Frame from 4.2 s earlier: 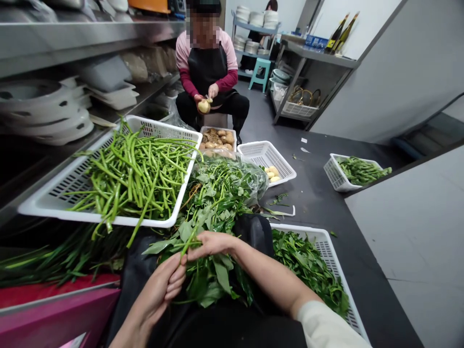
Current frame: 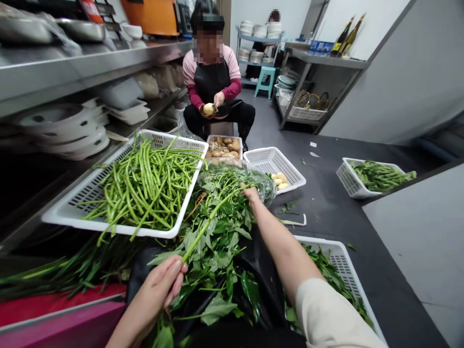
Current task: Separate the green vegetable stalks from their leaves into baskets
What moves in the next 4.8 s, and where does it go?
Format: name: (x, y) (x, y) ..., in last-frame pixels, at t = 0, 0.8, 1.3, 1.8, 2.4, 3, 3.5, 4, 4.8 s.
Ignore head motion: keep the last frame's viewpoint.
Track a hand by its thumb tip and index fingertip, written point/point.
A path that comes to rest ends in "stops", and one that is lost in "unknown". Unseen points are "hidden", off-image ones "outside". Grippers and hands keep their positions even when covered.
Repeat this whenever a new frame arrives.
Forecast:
leafy green vegetable stalk: (205, 227) (209, 235) (206, 230) (194, 222) (194, 221) (199, 223) (203, 215) (228, 223) hidden
green leaf sprig: hidden (228, 287) (241, 288) (249, 281) (236, 283) (236, 279) (291, 265) hidden hidden
left hand: (184, 260)/(185, 272) (212, 236)/(215, 237) (210, 222)/(213, 225) (203, 220)/(202, 221) (206, 223)/(204, 224) (210, 226)/(209, 227) (216, 235)/(219, 243) (224, 260)/(221, 276) (169, 213)/(172, 212)
right hand: (233, 186)/(236, 187) (214, 245)/(219, 252) (220, 255)/(224, 256) (229, 254)/(225, 251) (212, 258)/(217, 264) (218, 240)/(216, 250) (291, 217)/(294, 230) (225, 242)/(226, 252) (225, 198)/(227, 200)

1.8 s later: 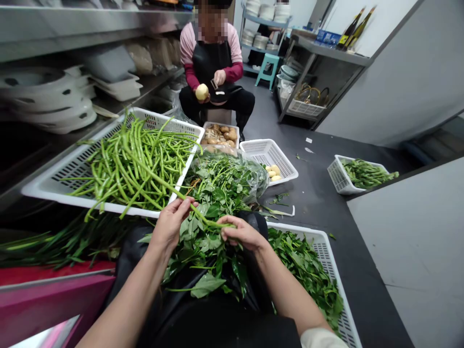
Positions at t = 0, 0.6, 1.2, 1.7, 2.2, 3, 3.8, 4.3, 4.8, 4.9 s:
leafy green vegetable stalk: (186, 200) (185, 199) (190, 200) (194, 192) (220, 203) hidden hidden hidden hidden hidden
green leaf sprig: (236, 257) (224, 258) (224, 253) (276, 245) hidden hidden hidden hidden hidden hidden
left hand: (194, 198)/(193, 200) (197, 200)/(195, 202) (201, 203)/(200, 206) (206, 212)/(209, 220) (213, 235)/(210, 250) (159, 191)/(162, 191) (208, 226)/(209, 223) (209, 237)/(211, 231) (210, 180)/(208, 189) (214, 185)/(210, 190)
right hand: (218, 233)/(215, 230) (202, 236)/(206, 242) (208, 217)/(206, 228) (280, 201)/(282, 214) (216, 220)/(216, 230) (218, 183)/(220, 187) unknown

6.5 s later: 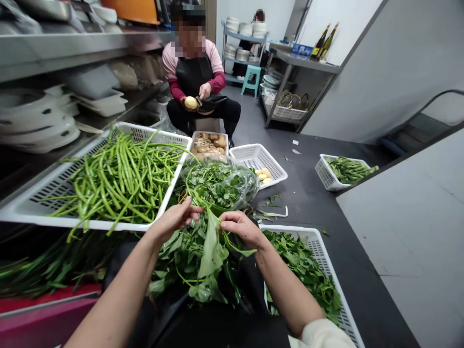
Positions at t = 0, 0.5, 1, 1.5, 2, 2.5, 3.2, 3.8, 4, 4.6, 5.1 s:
leafy green vegetable stalk: (199, 202) (202, 200) (193, 208) (194, 210) (205, 218) (189, 225) (192, 224) (176, 219) (188, 220) (180, 209) (181, 213)
left hand: (195, 197)/(199, 211) (203, 195)/(202, 197) (199, 201)/(199, 207) (202, 205)/(203, 212) (208, 233)/(209, 229) (183, 247)/(185, 241) (192, 242)/(186, 259) (174, 243)/(172, 262) (182, 254)/(181, 266) (166, 242)/(170, 250) (162, 242)/(170, 240)
right hand: (219, 225)/(219, 229) (217, 232)/(217, 236) (234, 209)/(232, 218) (243, 206)/(243, 213) (231, 229)/(229, 222) (216, 211)/(216, 208) (190, 208)/(187, 225) (186, 229)/(190, 223) (178, 222)/(180, 230) (177, 212)/(183, 220) (194, 203)/(196, 202)

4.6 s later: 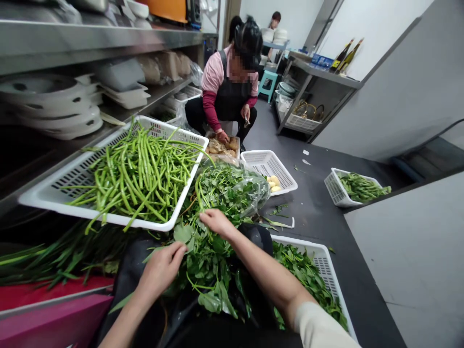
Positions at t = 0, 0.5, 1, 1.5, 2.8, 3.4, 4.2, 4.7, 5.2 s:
leafy green vegetable stalk: (199, 213) (196, 216) (212, 186) (221, 200) (230, 215) (228, 227) (218, 232) (206, 232) hidden
left hand: (185, 247)/(187, 255) (181, 246)/(187, 244) (219, 194)/(220, 196) (224, 185)/(217, 193) (234, 210)/(231, 214) (229, 246)/(225, 237) (215, 262)/(207, 268) (192, 268)/(181, 279) unknown
right hand: (195, 215)/(201, 225) (207, 206)/(208, 204) (217, 205)/(214, 209) (264, 232)/(260, 235) (246, 248)/(246, 259) (220, 256)/(217, 247) (208, 225)/(207, 242) (226, 189)/(227, 200) (221, 197)/(225, 198)

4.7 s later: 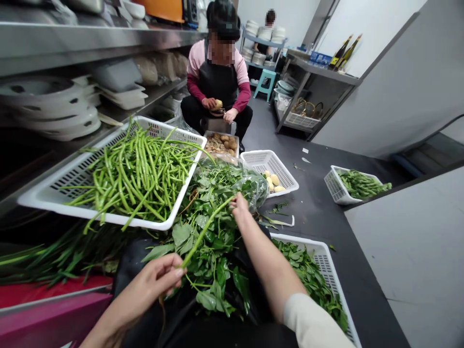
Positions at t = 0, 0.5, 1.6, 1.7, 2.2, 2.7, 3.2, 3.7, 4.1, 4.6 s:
leafy green vegetable stalk: hidden hidden (203, 210) (200, 210) (198, 213) (200, 215) (202, 205) (200, 201) (204, 207) (218, 220)
right hand: (225, 187)/(225, 199) (220, 195)/(224, 196) (252, 204)/(247, 219) (254, 216)/(252, 222) (241, 239)/(234, 246) (239, 243)/(232, 249) (249, 214)/(251, 223) (235, 220)/(236, 227) (289, 239)/(289, 240) (228, 238)/(233, 251)

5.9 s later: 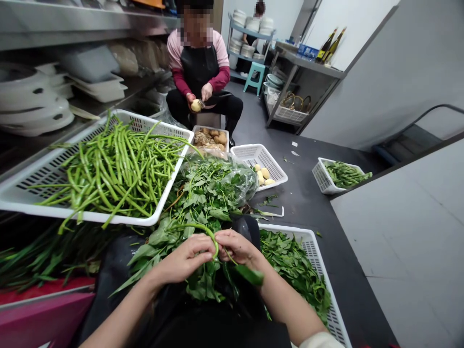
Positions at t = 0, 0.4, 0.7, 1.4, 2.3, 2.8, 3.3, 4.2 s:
leafy green vegetable stalk: (207, 231) (214, 231) (206, 229) (192, 219) (191, 239) hidden hidden hidden
left hand: (215, 252)/(209, 263) (207, 244)/(204, 258) (204, 248)/(204, 260) (196, 221)/(198, 230) (198, 231)/(194, 246) (141, 173)/(128, 166) (148, 169)/(134, 157) (205, 186)/(194, 195)
right hand: (215, 238)/(221, 247) (215, 229)/(221, 239) (200, 233)/(209, 242) (186, 274)/(198, 279) (202, 190)/(193, 205) (219, 188)/(226, 191) (193, 199)/(197, 195) (225, 203)/(222, 209)

